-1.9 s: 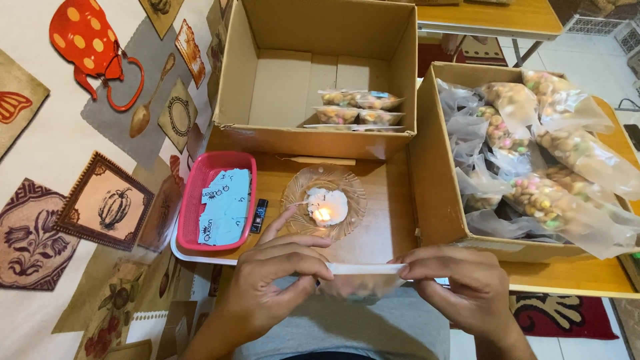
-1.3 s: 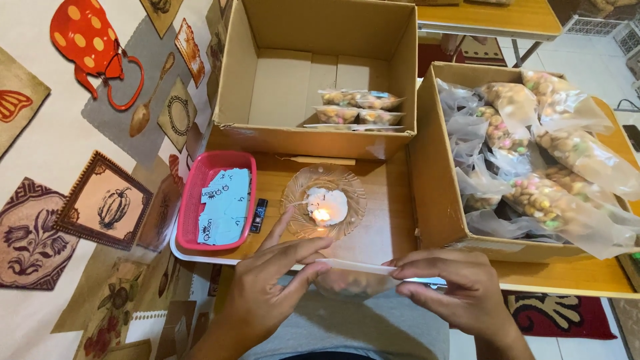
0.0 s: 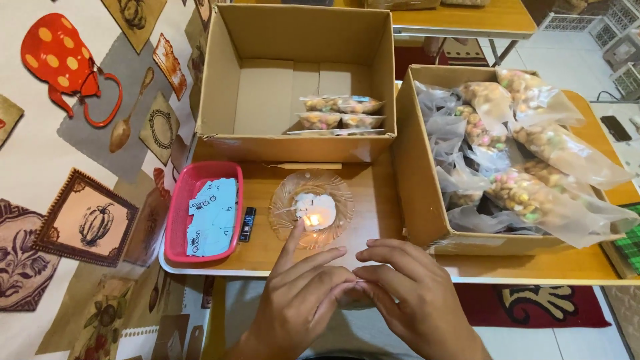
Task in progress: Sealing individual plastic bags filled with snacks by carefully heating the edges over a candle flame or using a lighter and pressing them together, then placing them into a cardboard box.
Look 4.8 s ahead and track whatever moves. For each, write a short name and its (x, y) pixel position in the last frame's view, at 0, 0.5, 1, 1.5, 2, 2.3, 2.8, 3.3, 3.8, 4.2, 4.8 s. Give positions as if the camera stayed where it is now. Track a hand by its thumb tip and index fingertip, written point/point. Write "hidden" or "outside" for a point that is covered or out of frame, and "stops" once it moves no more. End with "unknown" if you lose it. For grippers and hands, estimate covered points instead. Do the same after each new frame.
small clear snack bag with blue label: (353, 292) (352, 290) (343, 282) (347, 284) (348, 292) (348, 286) (341, 279) (339, 276) (346, 279) (347, 301) (343, 292)
left hand: (349, 278)/(350, 283) (349, 277)/(351, 277) (318, 271)/(322, 270) (316, 278)/(320, 273) (304, 282)/(313, 292) (302, 275)/(317, 280) (308, 272)/(315, 267) (312, 280)/(315, 273) (323, 273)/(325, 273) (342, 290)/(345, 290) (335, 280)/(341, 280)
right hand: (359, 280)/(360, 275) (358, 279)/(361, 276) (372, 279)/(373, 274) (390, 277)/(387, 269) (397, 285)/(384, 291) (388, 281)/(379, 284) (386, 281)/(371, 282) (375, 277)/(372, 257) (385, 277)/(386, 272) (353, 297)/(358, 288) (351, 282)/(354, 275)

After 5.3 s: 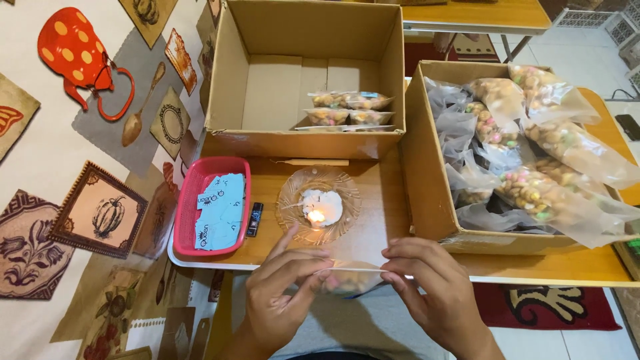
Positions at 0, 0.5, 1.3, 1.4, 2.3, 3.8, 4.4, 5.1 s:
left hand: (324, 272)/(328, 268) (331, 276)/(335, 273) (325, 269)/(327, 268) (322, 274)/(329, 269) (319, 282)/(327, 291) (326, 281)/(332, 275) (334, 279)/(336, 279) (344, 283)/(344, 281)
right hand: (385, 273)/(387, 270) (403, 273)/(402, 270) (394, 276)/(395, 270) (397, 278)/(396, 276) (405, 284)/(398, 291) (397, 265)/(388, 268) (385, 283)/(388, 276) (352, 278)/(355, 271)

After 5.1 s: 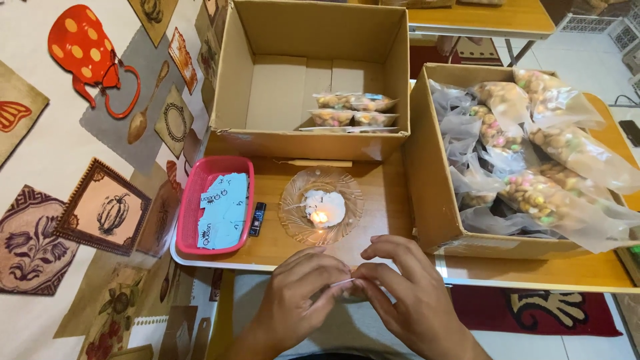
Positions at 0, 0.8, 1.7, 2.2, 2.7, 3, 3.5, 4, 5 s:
small clear snack bag with blue label: (350, 288) (349, 284) (349, 278) (347, 277) (346, 270) (346, 272) (344, 289) (345, 288) (347, 293)
left hand: (348, 283)/(349, 281) (328, 275)/(332, 274) (330, 284)/(330, 279) (322, 282)/(321, 276) (332, 287)/(330, 283) (324, 278)/(324, 270) (320, 277)/(325, 272) (324, 280)/(327, 274) (337, 287)/(340, 282)
right hand: (356, 279)/(360, 272) (386, 282)/(384, 276) (386, 268)/(388, 283) (380, 269)/(381, 279) (373, 255)/(376, 270) (380, 259)/(378, 264) (375, 273)/(389, 270) (381, 273)/(379, 267) (357, 291)/(348, 276)

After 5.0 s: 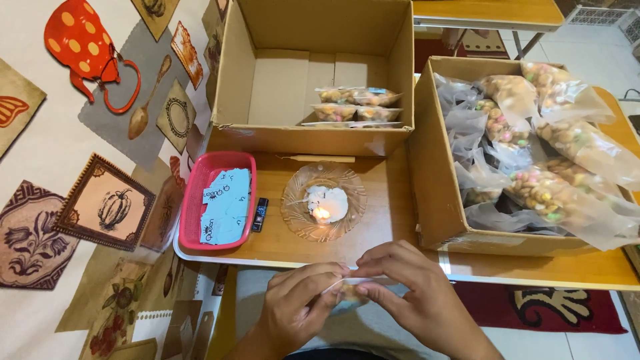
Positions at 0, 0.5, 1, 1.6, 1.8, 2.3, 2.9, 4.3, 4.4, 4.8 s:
small clear snack bag with blue label: (349, 290) (349, 291) (350, 272) (346, 289) (347, 285) (350, 280) (358, 281) (352, 260) (353, 259) (351, 254)
left hand: (338, 284)/(342, 278) (346, 281)/(350, 278) (333, 274)/(335, 272) (329, 276)/(336, 269) (330, 279)/(334, 275) (331, 281)/(334, 271) (343, 277)/(343, 275) (327, 264)/(328, 257) (329, 264)/(330, 261) (323, 257)/(325, 266)
right hand: (359, 288)/(349, 273) (352, 281)/(354, 276) (398, 262)/(400, 275) (375, 272)/(380, 273) (371, 276)/(365, 254) (368, 270)/(367, 266) (369, 268)/(373, 266) (353, 222)/(351, 229) (353, 222)/(351, 229) (349, 215)/(350, 224)

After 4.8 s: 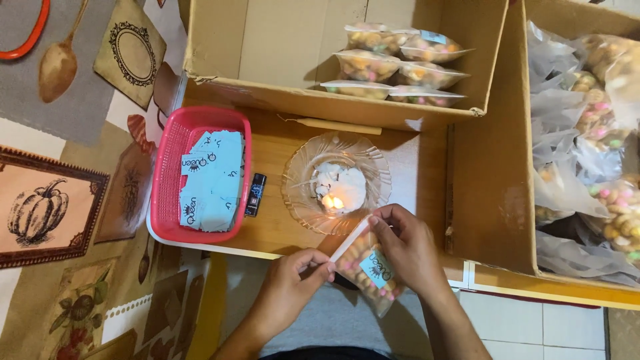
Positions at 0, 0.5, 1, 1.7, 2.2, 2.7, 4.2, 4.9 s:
small clear snack bag with blue label: (369, 267) (371, 242) (370, 238) (366, 242) (367, 247) (368, 236) (364, 297) (377, 343)
left hand: (333, 265)/(334, 276) (341, 252)/(338, 258) (335, 243)/(338, 248) (329, 251)/(331, 256) (331, 258)/(333, 263) (332, 238)/(333, 250) (356, 301)/(352, 282) (355, 343)/(356, 343)
right hand: (372, 217)/(369, 226) (359, 195)/(359, 198) (362, 189)/(358, 188) (355, 197)/(352, 197) (358, 203)/(357, 208) (362, 186)/(361, 190) (391, 272)/(388, 269) (402, 346)/(404, 335)

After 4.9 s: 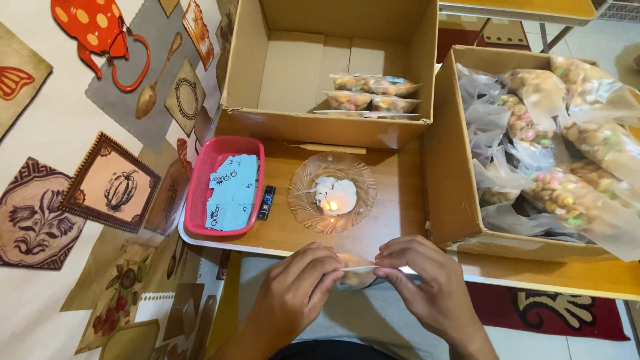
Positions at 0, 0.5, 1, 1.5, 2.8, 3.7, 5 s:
small clear snack bag with blue label: (355, 271) (348, 272) (347, 272) (352, 271) (324, 264) (316, 235) (328, 235)
left hand: (338, 271)/(339, 269) (338, 273)/(336, 276) (339, 273)/(339, 276) (338, 270)/(338, 274) (313, 234)/(319, 234) (305, 194)/(309, 199) (312, 210)/(313, 211)
right hand: (374, 272)/(377, 268) (361, 281)/(362, 278) (355, 280)/(357, 274) (347, 283)/(348, 257) (339, 235)/(337, 235) (339, 214)/(339, 216) (348, 226)/(351, 229)

